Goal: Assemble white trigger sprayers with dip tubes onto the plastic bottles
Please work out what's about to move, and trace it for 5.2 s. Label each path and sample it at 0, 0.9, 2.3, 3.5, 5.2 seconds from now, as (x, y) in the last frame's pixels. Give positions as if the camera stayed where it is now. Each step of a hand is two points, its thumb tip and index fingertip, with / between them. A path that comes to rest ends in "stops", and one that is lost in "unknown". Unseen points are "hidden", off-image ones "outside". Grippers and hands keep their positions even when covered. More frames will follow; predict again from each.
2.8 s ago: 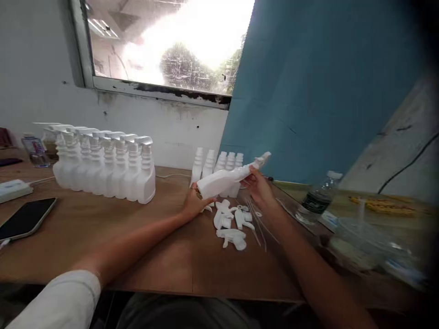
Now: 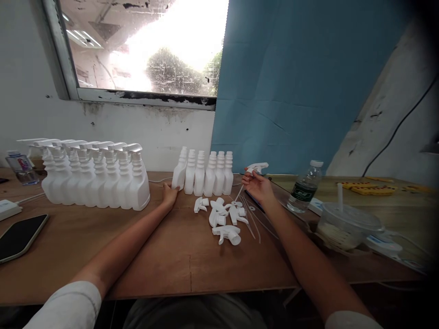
white trigger sprayer: (257, 168) hidden (191, 193) (192, 195) hidden
pen-like pick tool: hidden hidden (221, 196) (220, 195) (212, 199)
left hand: (178, 186)/(172, 185) (179, 187)/(178, 183) (189, 183)/(192, 195) (195, 187)/(193, 197) unknown

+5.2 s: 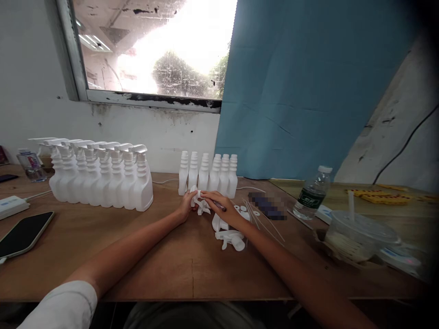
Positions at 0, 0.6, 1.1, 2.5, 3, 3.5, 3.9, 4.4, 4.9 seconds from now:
white plastic bottle: (143, 186) (143, 186) (143, 186) (141, 185) (145, 185) (192, 176) (196, 177) (190, 185) (165, 166)
white trigger sprayer: hidden (198, 197) (205, 208) stops
white trigger sprayer: (139, 149) (139, 149) (139, 149) (137, 144) (154, 144) (188, 140) (221, 136) (232, 134) (305, 117)
pen-like pick tool: (216, 203) (232, 194) (255, 187) (248, 189) (214, 181) (224, 164) (236, 146) (241, 151) (306, 146)
right hand: (207, 200)/(199, 197) (220, 193)/(218, 194) (246, 186)/(242, 187) (242, 182)/(237, 179) (202, 176)/(200, 178) unknown

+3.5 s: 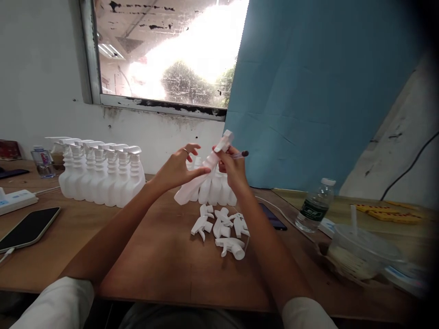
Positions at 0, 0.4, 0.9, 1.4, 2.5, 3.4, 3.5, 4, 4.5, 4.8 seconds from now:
white plastic bottle: (195, 181) (199, 182) (193, 189) (169, 170) (172, 176) (177, 177) stops
white trigger sprayer: (193, 146) (225, 143) (235, 143) (305, 131) (250, 191) (201, 203) (201, 206) (197, 208) stops
pen-like pick tool: (227, 171) (239, 154) (244, 159) (307, 159) (263, 216) (212, 219) (213, 216) (226, 210) (219, 212) (216, 216)
thin clear dip tube: hidden hidden hidden (230, 140) (257, 231) hidden hidden hidden hidden hidden
left hand: (209, 171)/(202, 149) (208, 193)/(204, 172) (188, 176)/(198, 175) (171, 165)/(178, 170) (174, 183)/(167, 180) (204, 202)/(202, 198) (202, 200)/(202, 203) (200, 197)/(197, 205) stops

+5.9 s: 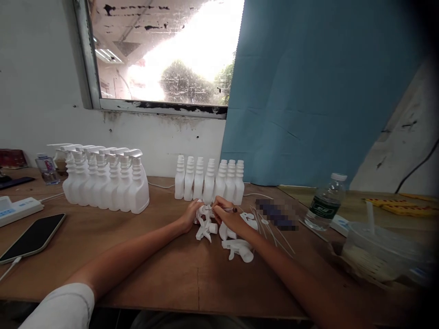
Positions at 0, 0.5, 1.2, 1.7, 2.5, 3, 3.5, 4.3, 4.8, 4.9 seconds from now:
white plastic bottle: (139, 187) (139, 187) (139, 187) (139, 187) (140, 190) (138, 191) (181, 210) (207, 182) (204, 186) (195, 178)
white trigger sprayer: (134, 154) (134, 154) (134, 154) (134, 154) (141, 145) (138, 148) (179, 148) (231, 141) (247, 137) (253, 140)
pen-like pick tool: (225, 208) (227, 207) (225, 215) (250, 197) (249, 198) (249, 195) (248, 181) (245, 154) (254, 151) (260, 153)
left hand: (206, 202)/(201, 207) (206, 203)/(201, 209) (201, 199)/(201, 202) (202, 207)/(200, 206) (149, 143)/(146, 140) (137, 155)/(146, 152) (178, 146)/(185, 148) (206, 185)/(208, 173) (198, 175)/(207, 170) (193, 167)/(203, 171)
right hand: (215, 209)/(217, 212) (215, 208)/(218, 210) (215, 210)/(206, 208) (240, 189)/(239, 201) (240, 191)/(240, 204) (238, 186)/(234, 190) unknown

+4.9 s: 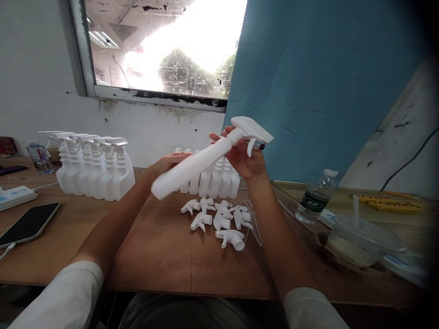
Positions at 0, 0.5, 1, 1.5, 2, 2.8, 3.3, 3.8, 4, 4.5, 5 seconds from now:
white plastic bottle: (192, 168) (171, 144) (158, 160) (166, 169) stops
white trigger sprayer: (251, 132) (318, 125) (260, 181) (251, 180) (229, 179) (194, 203) (195, 205) (192, 207) (192, 207) (190, 208) (192, 210)
pen-like pick tool: (257, 145) (319, 146) (258, 197) (250, 195) (240, 193) (223, 217) (218, 220) (224, 208) (223, 215) (222, 223) (227, 216)
thin clear dip tube: hidden (277, 178) (265, 226) hidden hidden hidden hidden hidden hidden hidden hidden
left hand: (190, 158)/(200, 163) (164, 139)/(165, 138) (156, 161)/(151, 159) (167, 173)/(162, 170) (175, 181)/(172, 179) (195, 190)/(194, 205) (198, 193)/(195, 207) (199, 197)/(195, 208) stops
right hand: (243, 135)/(227, 129) (306, 127)/(290, 135) (256, 183)/(258, 187) (252, 183)/(254, 183) (231, 185)/(235, 184) (208, 207)/(210, 210) (209, 215)/(207, 216) (208, 209)/(213, 210) (206, 213)/(202, 207) (202, 225)/(193, 213) (210, 213)/(198, 211)

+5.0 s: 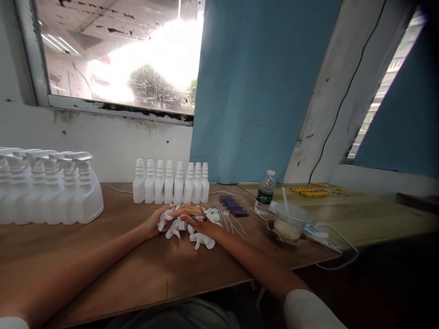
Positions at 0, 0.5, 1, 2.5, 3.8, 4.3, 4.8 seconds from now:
white plastic bottle: (89, 196) (89, 196) (89, 196) (112, 197) (155, 177) (134, 160) (113, 158)
white trigger sprayer: (165, 218) (159, 207) (154, 213) (151, 211) stops
white trigger sprayer: (80, 157) (80, 157) (80, 157) (118, 149) (202, 142) (262, 130) (227, 172)
pen-like pick tool: (197, 218) (217, 194) (225, 189) (191, 180) (205, 155) (240, 136) (239, 177)
thin clear dip tube: hidden hidden hidden hidden hidden (201, 139) (234, 213)
left hand: (174, 205)/(169, 218) (160, 195)/(163, 202) (159, 202)/(153, 210) (122, 149)/(118, 140) (147, 163)/(155, 161) (123, 149)/(128, 155) (113, 162)/(102, 158)
right hand: (182, 217)/(171, 218) (205, 188)/(195, 194) (217, 184)/(214, 196) (178, 177)/(178, 179) (194, 147)/(184, 143) (254, 127)/(250, 125) (225, 172)/(228, 179)

